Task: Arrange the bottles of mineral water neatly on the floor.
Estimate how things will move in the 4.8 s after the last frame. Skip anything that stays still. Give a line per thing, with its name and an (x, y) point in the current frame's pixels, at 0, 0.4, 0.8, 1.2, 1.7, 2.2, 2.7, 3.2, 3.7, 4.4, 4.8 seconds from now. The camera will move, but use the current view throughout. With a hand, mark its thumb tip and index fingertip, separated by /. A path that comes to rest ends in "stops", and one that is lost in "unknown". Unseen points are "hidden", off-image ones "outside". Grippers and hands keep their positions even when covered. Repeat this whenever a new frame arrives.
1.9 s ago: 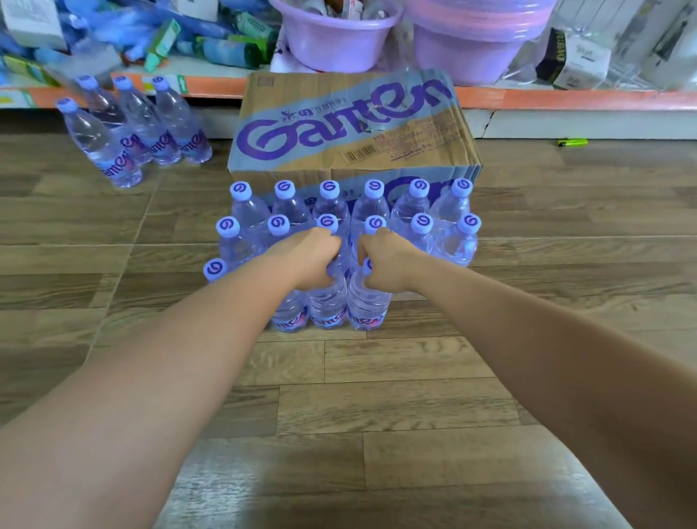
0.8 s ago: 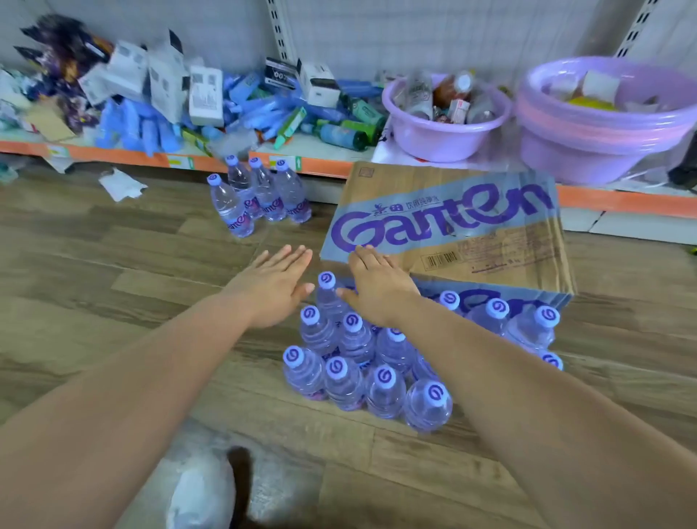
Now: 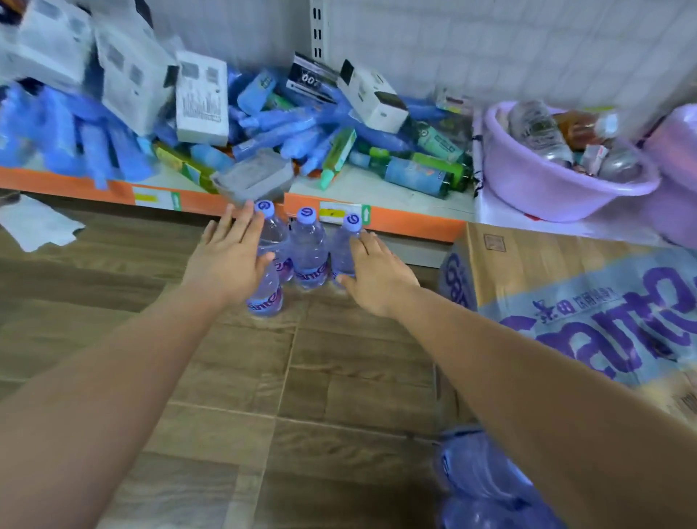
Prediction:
clear Ganten water bottle: (265, 290) (259, 282) (264, 297) (327, 335) (611, 449) outside outside outside outside outside outside
clear Ganten water bottle: (344, 252) (344, 262) (356, 283) (402, 340) (689, 434) outside outside outside outside outside outside
left hand: (270, 250)/(258, 206) (250, 258)/(257, 223) (253, 270)/(250, 256) (317, 303)/(313, 274) outside/(632, 300) outside outside outside outside outside outside
right hand: (339, 271)/(352, 232) (356, 248)/(347, 228) (377, 266)/(366, 252) (413, 305)/(402, 292) outside unknown

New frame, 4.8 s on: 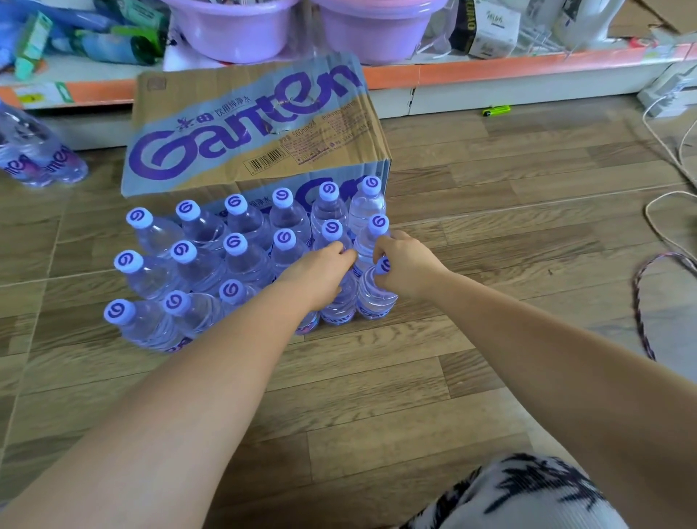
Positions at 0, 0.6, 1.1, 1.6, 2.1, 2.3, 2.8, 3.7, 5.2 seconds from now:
clear Ganten water bottle: (13, 158) (13, 158) (13, 158) (13, 158) (13, 158) (13, 158) (21, 158) outside (85, 357)
clear Ganten water bottle: (44, 147) (44, 147) (44, 147) (44, 147) (44, 147) (44, 147) (37, 155) outside (112, 335)
left hand: (331, 278)/(338, 269) (337, 288)/(346, 262) (228, 203)/(218, 169) (13, 173)/outside outside outside outside outside (1, 368)/outside
right hand: (379, 274)/(376, 256) (369, 270)/(375, 248) (266, 203)/(268, 168) (98, 178)/(114, 143) (1, 136)/(13, 109) outside (1, 125)/outside outside outside

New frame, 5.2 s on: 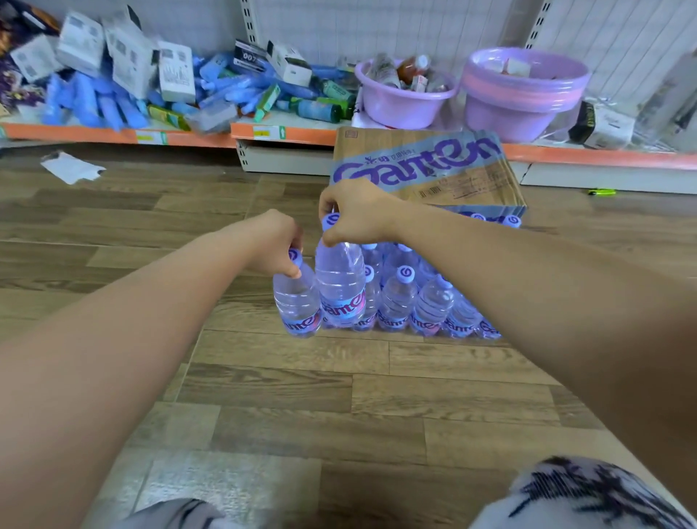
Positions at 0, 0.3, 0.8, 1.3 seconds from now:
clear Ganten water bottle: (297, 297) (312, 312) (323, 330) (323, 330)
clear Ganten water bottle: (340, 278) (354, 310) (358, 331) (358, 334)
left hand: (302, 272)/(297, 251) (313, 292)/(307, 280) (322, 308)/(322, 303) (323, 310)/(323, 299)
right hand: (323, 239)/(326, 220) (351, 285)/(350, 270) (357, 315)/(355, 297) (356, 317)/(360, 301)

